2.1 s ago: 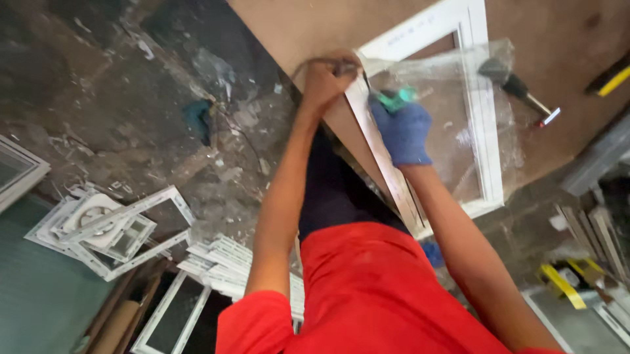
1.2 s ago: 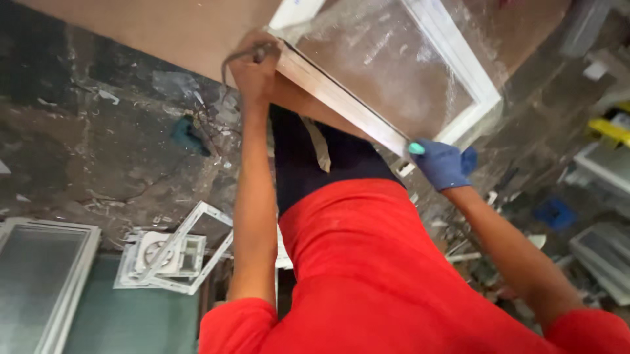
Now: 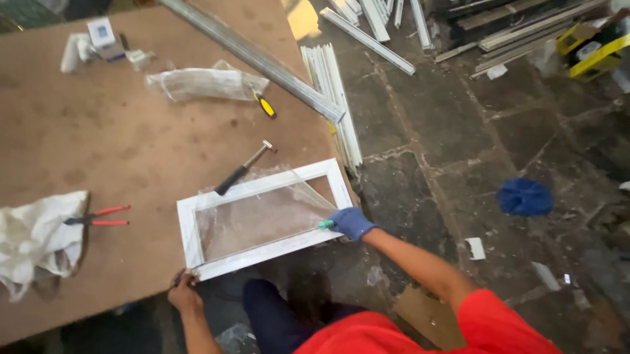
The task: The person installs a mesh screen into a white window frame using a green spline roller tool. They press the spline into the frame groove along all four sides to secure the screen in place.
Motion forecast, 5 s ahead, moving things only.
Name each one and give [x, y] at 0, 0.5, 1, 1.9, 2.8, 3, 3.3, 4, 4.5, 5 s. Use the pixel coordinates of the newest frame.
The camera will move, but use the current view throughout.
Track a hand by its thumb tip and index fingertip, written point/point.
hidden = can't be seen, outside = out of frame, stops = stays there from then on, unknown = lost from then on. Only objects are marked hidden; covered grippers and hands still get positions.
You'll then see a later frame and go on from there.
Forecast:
green spline roller: [327, 224] [346, 255] [298, 230] [228, 296] [334, 296] [314, 292] [257, 274] [226, 251] [220, 246] [224, 250]
white window frame: [264, 219] [268, 220] [267, 204] [264, 195] [270, 188] [280, 190] [283, 205] [280, 222] [286, 217] [287, 219]
translucent mesh screen: [261, 218] [261, 218] [259, 204] [257, 193] [265, 188] [272, 190] [280, 205] [275, 220] [281, 215] [282, 217]
black rubber spline cord: [202, 265] [201, 264] [199, 249] [191, 244] [198, 243] stops
left hand: [185, 264]/[179, 261] [188, 265]/[187, 259] [195, 240]/[195, 236] [199, 268]/[194, 262] [187, 227]/[182, 230] [195, 220]/[187, 218] [194, 220]/[190, 218] [201, 231]/[196, 227] stops
right hand: [327, 228]/[328, 225] [325, 253]/[333, 248] [275, 219]/[275, 218] [226, 320]/[236, 307] [312, 294]/[317, 304] [295, 296]/[300, 305] [234, 277]/[241, 282] [212, 250]/[223, 262] [203, 247]/[220, 248] [211, 251]/[224, 259]

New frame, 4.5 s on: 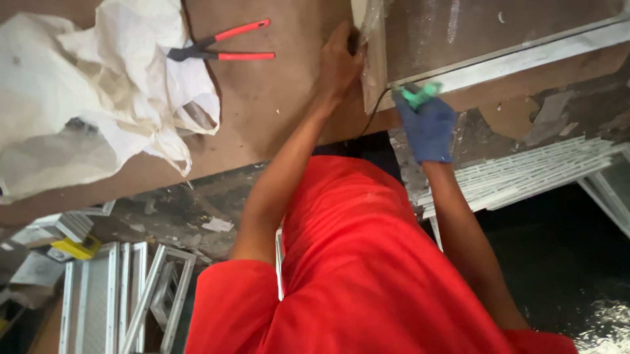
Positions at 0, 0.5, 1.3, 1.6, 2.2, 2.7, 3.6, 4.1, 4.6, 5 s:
green spline roller: [417, 95] [399, 84] [399, 36] outside outside outside [410, 89] [434, 94] stops
white window frame: [497, 31] [498, 34] [499, 24] [497, 22] outside outside outside outside outside outside
translucent mesh screen: [492, 28] [493, 31] [494, 21] [499, 19] [477, 5] [481, 3] outside outside outside outside
left hand: [365, 42]/[355, 34] [362, 40]/[353, 34] [361, 43]/[352, 36] [357, 43]/[349, 31] [354, 37]/[343, 32] [347, 34]/[333, 35] [349, 11]/[340, 12] [348, 10]/[335, 16] [365, 1]/[350, 8] [360, 14]/[350, 12]
right hand: [394, 96]/[407, 90] [380, 84]/[395, 95] [379, 31]/[390, 47] outside/[387, 1] outside outside [383, 100]/[390, 104] [428, 106]/[435, 87] outside outside

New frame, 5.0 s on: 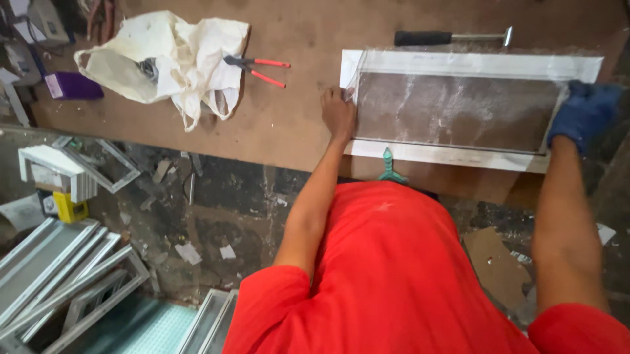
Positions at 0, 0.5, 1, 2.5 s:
left hand: [348, 91]/[344, 88] [361, 95]/[354, 87] [350, 95]/[346, 86] [356, 104]/[352, 96]
right hand: [574, 74]/[584, 77] [559, 86]/[565, 85] [564, 80]/[558, 79] unknown

